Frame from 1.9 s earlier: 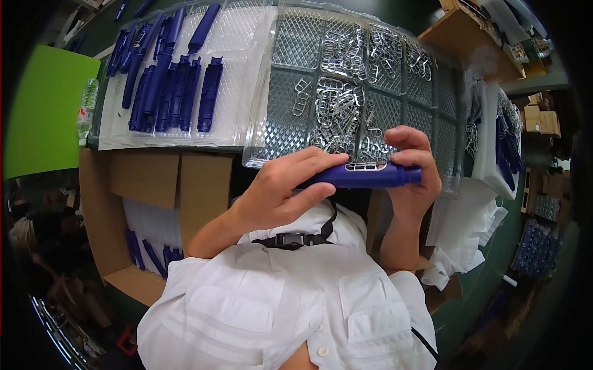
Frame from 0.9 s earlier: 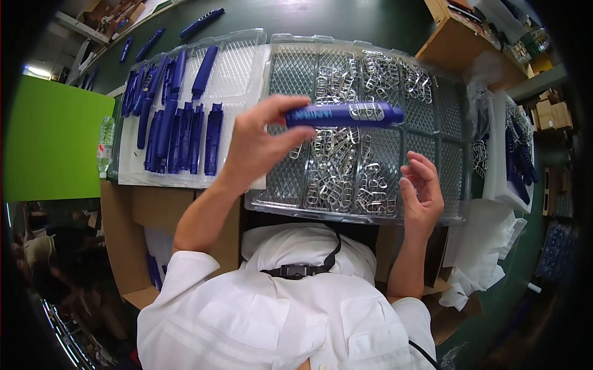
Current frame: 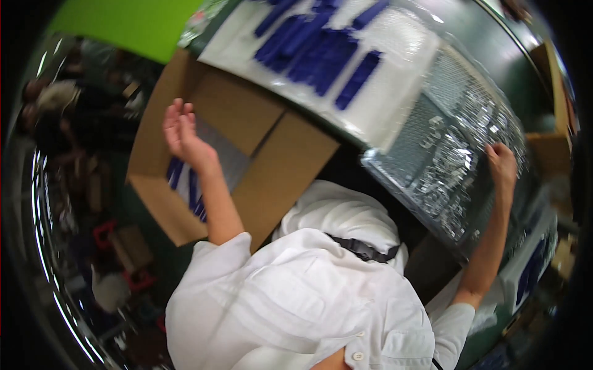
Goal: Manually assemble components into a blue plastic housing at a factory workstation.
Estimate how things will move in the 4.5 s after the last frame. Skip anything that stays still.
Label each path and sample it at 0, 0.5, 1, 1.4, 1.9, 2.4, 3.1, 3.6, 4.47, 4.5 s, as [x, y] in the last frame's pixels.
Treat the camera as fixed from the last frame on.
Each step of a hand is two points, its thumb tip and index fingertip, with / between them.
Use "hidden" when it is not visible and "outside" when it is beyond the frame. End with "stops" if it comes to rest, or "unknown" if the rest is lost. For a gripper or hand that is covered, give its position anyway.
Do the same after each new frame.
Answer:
blue plastic housing: [193, 189] [194, 183] [182, 151] [355, 151] [435, 210] [430, 213] [423, 212] [426, 231] [488, 153] [491, 150]
silver oval grille insert: hidden hidden [496, 198] [470, 228] [440, 222] [433, 218] [424, 220] [441, 230] [494, 160] [495, 155]
left hand: [182, 117]/[174, 106] [194, 195]/[184, 191] [177, 160]/[196, 149] [331, 171]/[361, 161] [417, 234]/[427, 213] [412, 238]/[425, 212] [416, 218]/[409, 219] [411, 234]/[429, 213] [462, 151]/[479, 128] [465, 146]/[481, 124]
right hand: [487, 143]/[491, 151] [512, 162]/[513, 153] [507, 205]/[509, 195] [480, 232]/[489, 223] [455, 225]/[460, 221] [449, 215]/[454, 210] [434, 216]/[448, 208] [447, 238]/[469, 243] [475, 249]/[484, 248] [474, 250]/[483, 249]

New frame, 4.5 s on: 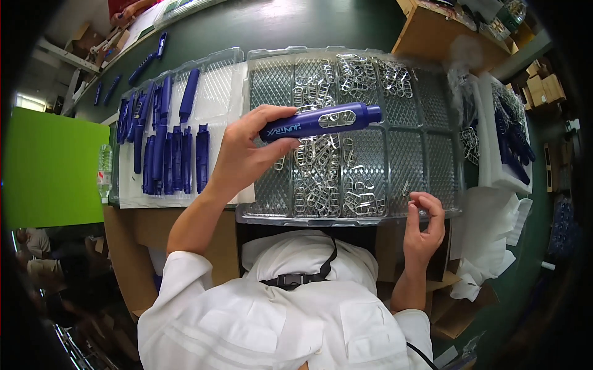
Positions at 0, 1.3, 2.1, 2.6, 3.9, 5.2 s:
blue plastic housing: hidden hidden [141, 280] [256, 234] [293, 214] [342, 207]
silver oval grille insert: hidden hidden [402, 153] [263, 229] [299, 214] [358, 204]
left hand: [295, 143]/[294, 110] [144, 279]/[140, 274] [154, 275]/[152, 272] [249, 236]/[273, 214] [292, 217]/[292, 227] [319, 228]/[320, 195]
right hand: [413, 205]/[420, 198] [405, 100]/[407, 98] [414, 151]/[410, 138] [276, 219]/[269, 213] [306, 205]/[307, 192] [371, 216]/[379, 171]

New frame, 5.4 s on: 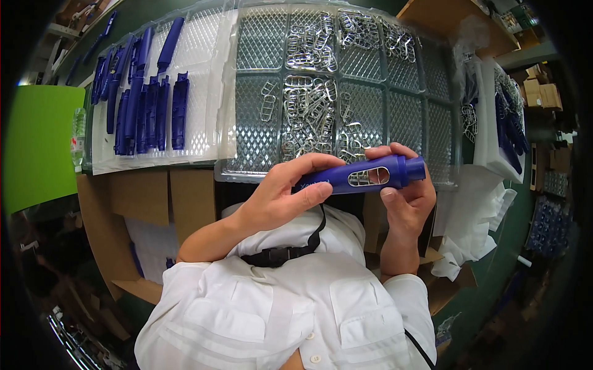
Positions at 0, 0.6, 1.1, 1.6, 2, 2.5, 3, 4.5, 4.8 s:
blue plastic housing: [358, 177] [360, 207] [375, 216] [383, 200] [387, 183] [383, 199] [361, 205] [362, 159] [331, 157]
silver oval grille insert: [368, 177] [364, 211] [386, 215] [393, 194] [392, 188] [384, 208] [365, 213] [403, 174] [477, 117]
left hand: [334, 190]/[340, 168] [345, 213]/[343, 206] [343, 238]/[363, 198] [365, 227]/[372, 191] [375, 204]/[371, 179] [371, 217]/[382, 177] [349, 223]/[362, 182] [362, 162]/[366, 135] [328, 146]/[338, 144]
right hand: [383, 191]/[393, 141] [376, 227]/[392, 178] [403, 229]/[409, 181] [412, 201]/[406, 159] [412, 185]/[402, 139] [375, 212]/[399, 171] [352, 218]/[379, 178] [418, 157]/[421, 145] [486, 114]/[486, 103]

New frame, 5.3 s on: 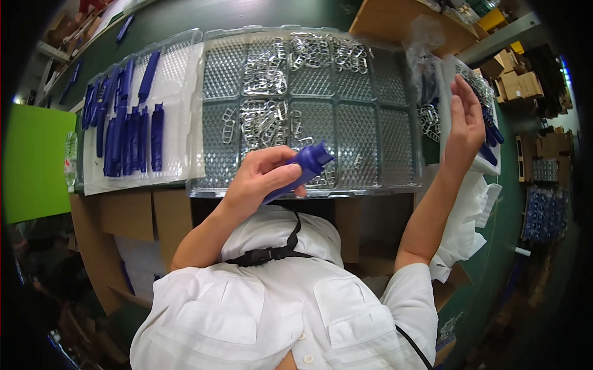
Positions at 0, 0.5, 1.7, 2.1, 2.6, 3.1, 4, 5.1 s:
blue plastic housing: [298, 171] [314, 184] [312, 185] [305, 195] [225, 218] [221, 216] [246, 192] [263, 190]
silver oval grille insert: hidden hidden hidden hidden hidden hidden [243, 191] [264, 190]
left hand: [296, 170]/[305, 169] [312, 187]/[318, 185] [312, 183]/[323, 175] [295, 203]/[301, 169] [212, 200]/[243, 186] [200, 202]/[232, 192] [227, 192]/[252, 171] [258, 194]/[262, 203]
right hand: [455, 95]/[457, 79] [332, 187]/[330, 143] [341, 180]/[323, 152] [353, 158]/[345, 143] [384, 80]/[383, 68] [291, 115]/[291, 99] [256, 182]/[254, 173] [266, 183]/[268, 166]

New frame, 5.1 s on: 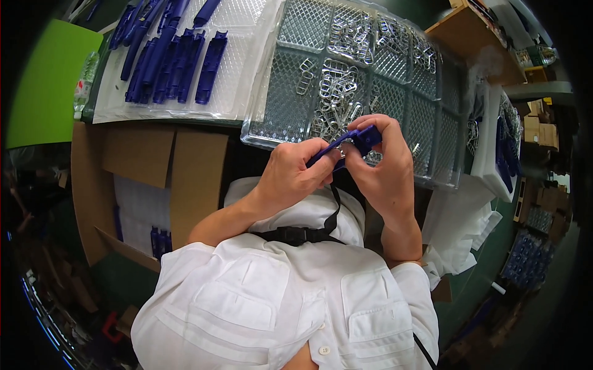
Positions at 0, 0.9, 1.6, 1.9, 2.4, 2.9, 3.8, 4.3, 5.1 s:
blue plastic housing: [343, 150] [363, 156] [374, 161] [372, 162] [376, 143] outside hidden hidden hidden
blue plastic housing: [118, 223] [118, 223] [118, 223] [118, 223] [118, 223] [118, 223] [118, 223] [122, 218] [132, 199]
silver oval grille insert: [344, 151] [383, 158] [381, 167] [377, 165] [387, 145] hidden hidden hidden hidden
silver oval grille insert: hidden hidden hidden hidden hidden hidden hidden [418, 59] [399, 97]
left hand: [334, 153]/[331, 165] [329, 173]/[340, 132] [361, 164]/[362, 145] [359, 163]/[352, 154] [345, 152]/[367, 119] outside [131, 237]/[123, 235] [125, 224]/[120, 223] [125, 207]/[120, 202]
right hand: [350, 143]/[362, 126] [391, 150]/[411, 138] [406, 161]/[413, 153] [405, 159]/[413, 149] [400, 145]/[414, 128] [412, 148]/[423, 134] [382, 45]/[382, 37] [428, 62]/[425, 53] [405, 101]/[402, 86]

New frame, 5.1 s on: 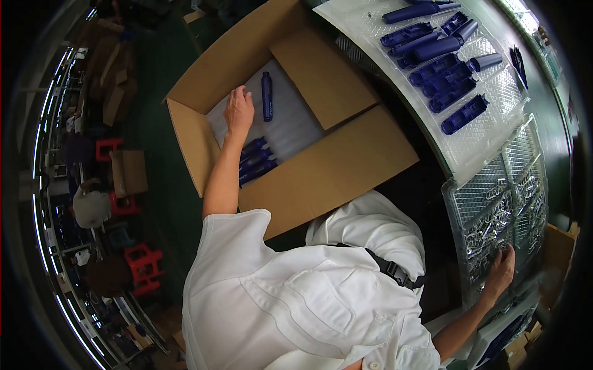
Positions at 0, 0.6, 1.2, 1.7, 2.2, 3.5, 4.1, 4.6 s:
blue plastic housing: [267, 96] [284, 94] [276, 97] [466, 266] [467, 272] [472, 276] [561, 141] [539, 77]
silver oval grille insert: [503, 247] [502, 270] [494, 258] [483, 280] [470, 275] [479, 289] [569, 148] hidden
left hand: [254, 95]/[254, 86] [283, 94]/[272, 93] [280, 90]/[286, 83] [455, 268]/[470, 265] [453, 271]/[465, 272] [461, 270]/[486, 257] [556, 147]/[554, 121] [347, 52]/[342, 36]
right hand: [503, 253]/[510, 243] [505, 270]/[510, 261] [502, 261]/[504, 255] [488, 284]/[495, 285] [478, 277]/[481, 282] [480, 289]/[493, 296] [482, 295]/[494, 293] [480, 298]/[489, 295]

